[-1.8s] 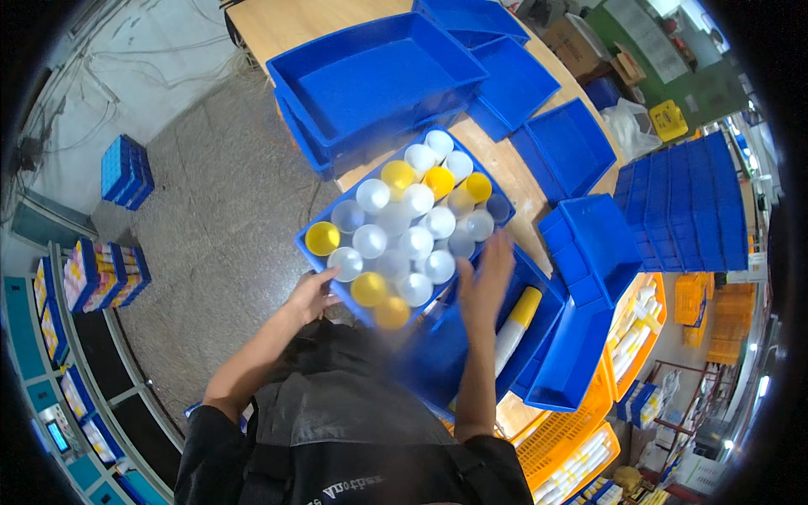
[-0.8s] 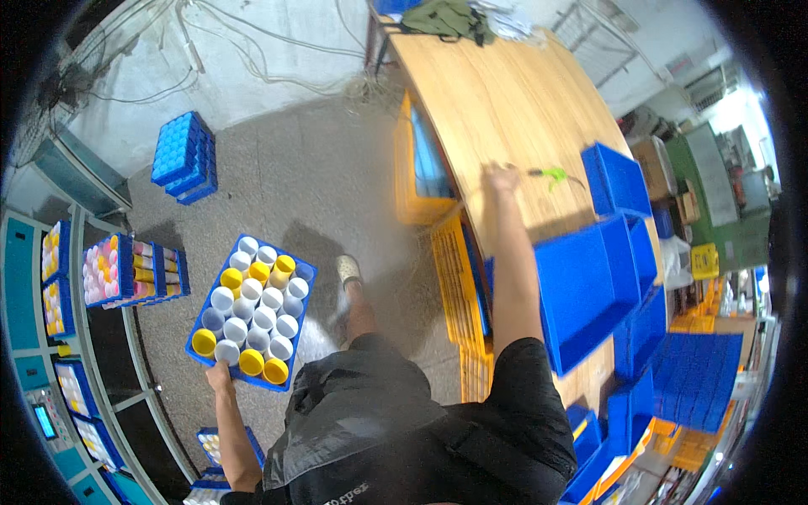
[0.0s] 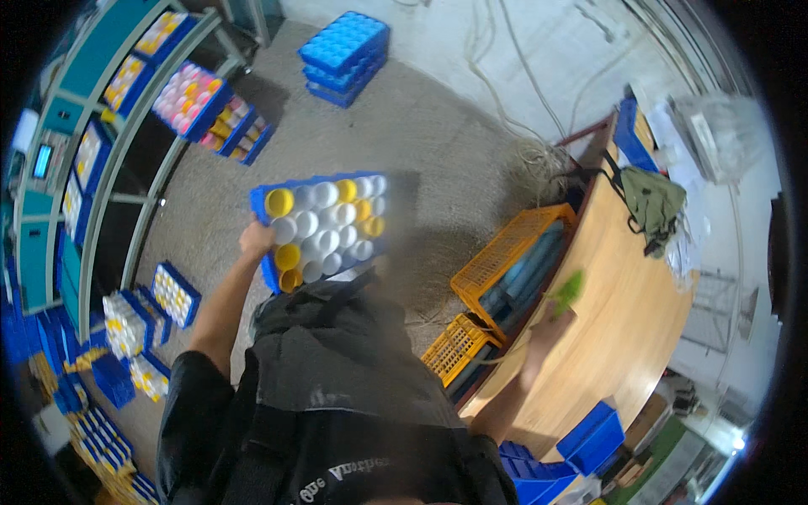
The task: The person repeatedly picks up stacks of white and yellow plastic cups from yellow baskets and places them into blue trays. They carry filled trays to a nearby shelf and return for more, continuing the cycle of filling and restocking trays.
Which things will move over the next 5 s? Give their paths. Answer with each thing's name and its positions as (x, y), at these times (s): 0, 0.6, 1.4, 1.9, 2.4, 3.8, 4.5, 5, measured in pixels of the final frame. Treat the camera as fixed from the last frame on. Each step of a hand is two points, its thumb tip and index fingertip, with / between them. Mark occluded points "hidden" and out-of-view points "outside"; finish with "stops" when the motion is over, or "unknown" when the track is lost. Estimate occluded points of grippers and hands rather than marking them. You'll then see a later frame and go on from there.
blue tray filled with cups: (322, 230) (323, 227) (321, 236) (306, 256) (263, 287) (150, 308) (125, 312) (92, 296)
green air blow gun: (568, 292) (362, 253) (383, 215) (308, 255) (271, 320) (131, 286) (110, 240) (124, 215)
left hand: (270, 229)/(252, 211) (261, 247)/(245, 233) (258, 264)/(250, 265) (259, 279)/(237, 270) (224, 318)/(216, 322) (138, 344)/(146, 350) (117, 348)/(123, 352) (97, 324)/(101, 324)
right hand: (558, 301)/(562, 301) (375, 270)/(389, 260) (396, 227)/(407, 217) (327, 264)/(335, 246) (280, 329)/(288, 311) (124, 288)/(130, 279) (108, 241)/(111, 232) (113, 227)/(116, 216)

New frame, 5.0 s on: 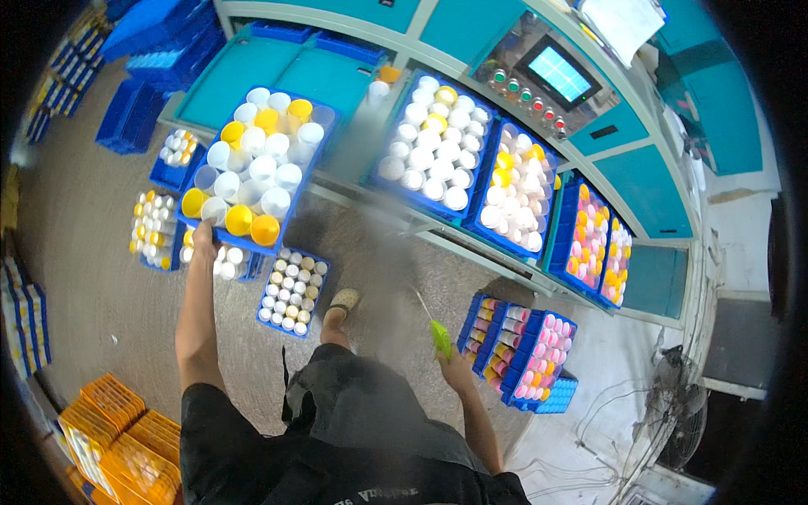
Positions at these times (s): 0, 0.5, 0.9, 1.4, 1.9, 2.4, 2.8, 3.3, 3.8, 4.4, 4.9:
blue tray filled with cups: (256, 168) (299, 86) hidden hidden hidden hidden hidden hidden hidden hidden hidden
green air blow gun: (441, 337) (432, 388) (387, 469) outside outside outside stops
left hand: (214, 216)/(216, 215) (337, 255)/(333, 246) (397, 356)/(393, 355) (400, 472)/(403, 465) outside outside outside outside outside outside outside
right hand: (436, 353)/(447, 345) (427, 397)/(449, 398) (387, 480)/(400, 477) outside outside outside outside outside outside outside outside

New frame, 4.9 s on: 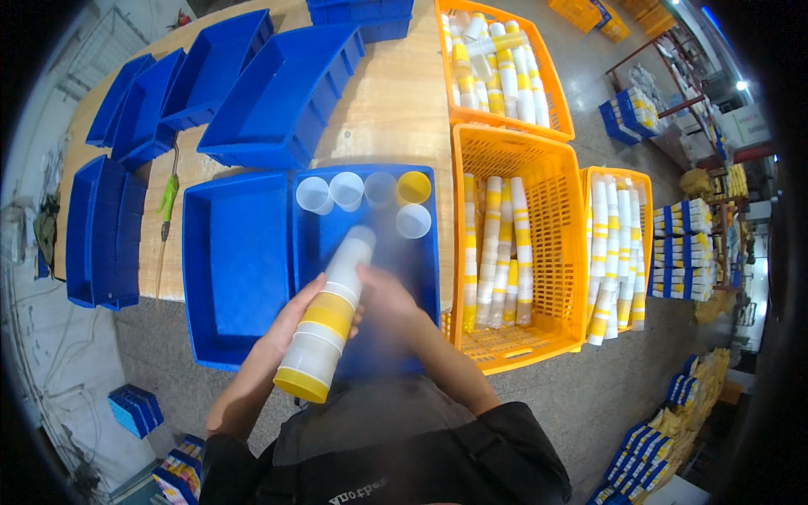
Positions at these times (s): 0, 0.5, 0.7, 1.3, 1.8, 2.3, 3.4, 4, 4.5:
stack of white and yellow cups: (328, 313) (311, 328) (306, 328) (309, 323) (326, 318) (319, 330) (313, 348) hidden hidden
yellow plastic cup: hidden hidden hidden hidden hidden hidden hidden (308, 329) (315, 270)
left hand: (322, 273)/(355, 288) (300, 290)/(332, 305) (291, 303)/(327, 316) (298, 296)/(330, 309) (317, 293)/(346, 306) (303, 317)/(334, 326) (297, 357)/(314, 352) (288, 329)/(277, 338) (343, 327)/(336, 325)
right hand: (374, 248)/(349, 258) (354, 244)/(325, 256) (347, 246)/(322, 251) (330, 270)/(307, 279) (354, 278)/(335, 280) (348, 277)/(322, 284) (326, 317)/(316, 314) (389, 291)/(377, 279) (466, 299)/(469, 300)

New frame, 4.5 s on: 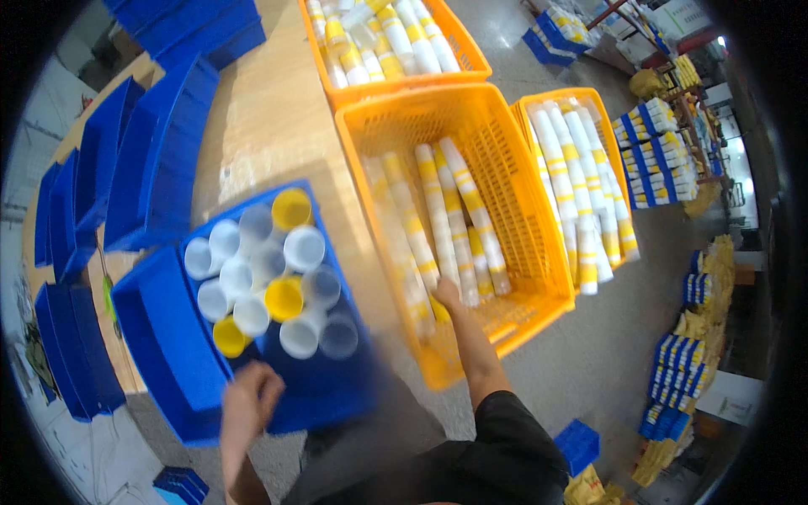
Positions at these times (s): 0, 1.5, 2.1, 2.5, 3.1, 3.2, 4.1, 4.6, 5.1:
long stack of white and yellow cups: (437, 217) outside outside outside outside outside outside outside outside
yellow plastic cup: hidden hidden (269, 382) (266, 354) stops
left hand: (278, 385)/(273, 384) (266, 447)/(311, 435) (248, 466)/(276, 451) (237, 451)/(268, 446) (283, 464)/(308, 447) (277, 466)/(304, 451) (244, 496)/(275, 486) outside/(285, 500) outside/(268, 476)
right hand: (433, 287)/(437, 286) (319, 406)/(309, 376) (271, 381)/(256, 380) (255, 404)/(248, 399) (338, 364)/(313, 375) (304, 412)/(287, 411) (270, 403)/(263, 406) (345, 400)/(364, 353) (322, 421)/(322, 389)

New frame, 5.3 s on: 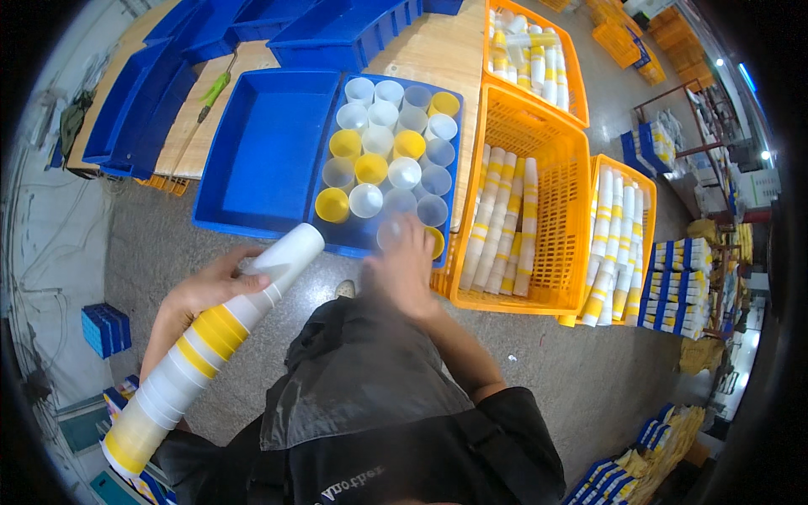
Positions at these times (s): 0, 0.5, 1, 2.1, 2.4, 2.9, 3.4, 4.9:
long stack of white and yellow cups: (208, 343) (205, 350) (200, 359) (218, 194) (215, 194) (187, 182) (196, 196) (180, 191)
left hand: (274, 284)/(254, 254) (259, 301)/(250, 242) (233, 312)/(242, 270) (234, 106)/(256, 120) (232, 108)/(249, 124) (202, 119)/(227, 129) (205, 122)/(229, 136) (187, 150)/(211, 165)
right hand: (367, 261)/(375, 216) (341, 254)/(345, 204) (326, 243)/(324, 197) (275, 92)/(261, 109) (267, 104)/(263, 115) (250, 110)/(242, 127) (258, 113)/(236, 129) (274, 122)/(259, 144)

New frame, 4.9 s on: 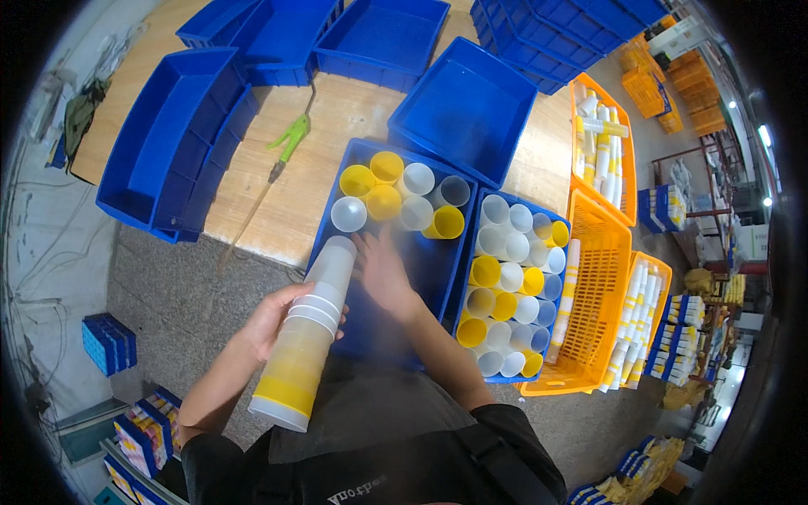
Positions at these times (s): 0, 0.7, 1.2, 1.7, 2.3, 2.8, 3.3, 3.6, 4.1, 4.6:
long stack of white and yellow cups: (307, 332) (340, 334) (318, 335) (309, 333) (335, 355) (326, 332) (335, 316) (301, 314) hidden hidden
white plastic cup: hidden hidden hidden hidden hidden hidden hidden hidden (317, 303) (388, 308)
left hand: (311, 278)/(340, 293) (355, 290)/(371, 316) (336, 303)/(343, 318) (307, 309)/(327, 329) (353, 353)/(340, 339) (320, 335)/(334, 343) (293, 353)/(311, 313) (280, 311)/(276, 294) (292, 298)/(311, 279) (362, 303)/(350, 284)
right hand: (391, 220)/(357, 230) (390, 271)/(363, 277) (405, 250)/(367, 253) (349, 260)/(323, 269) (424, 287)/(396, 285) (375, 284)/(336, 292) (375, 297)/(353, 288) (454, 292)/(439, 279) (427, 322)/(397, 325) (520, 359)/(506, 338)

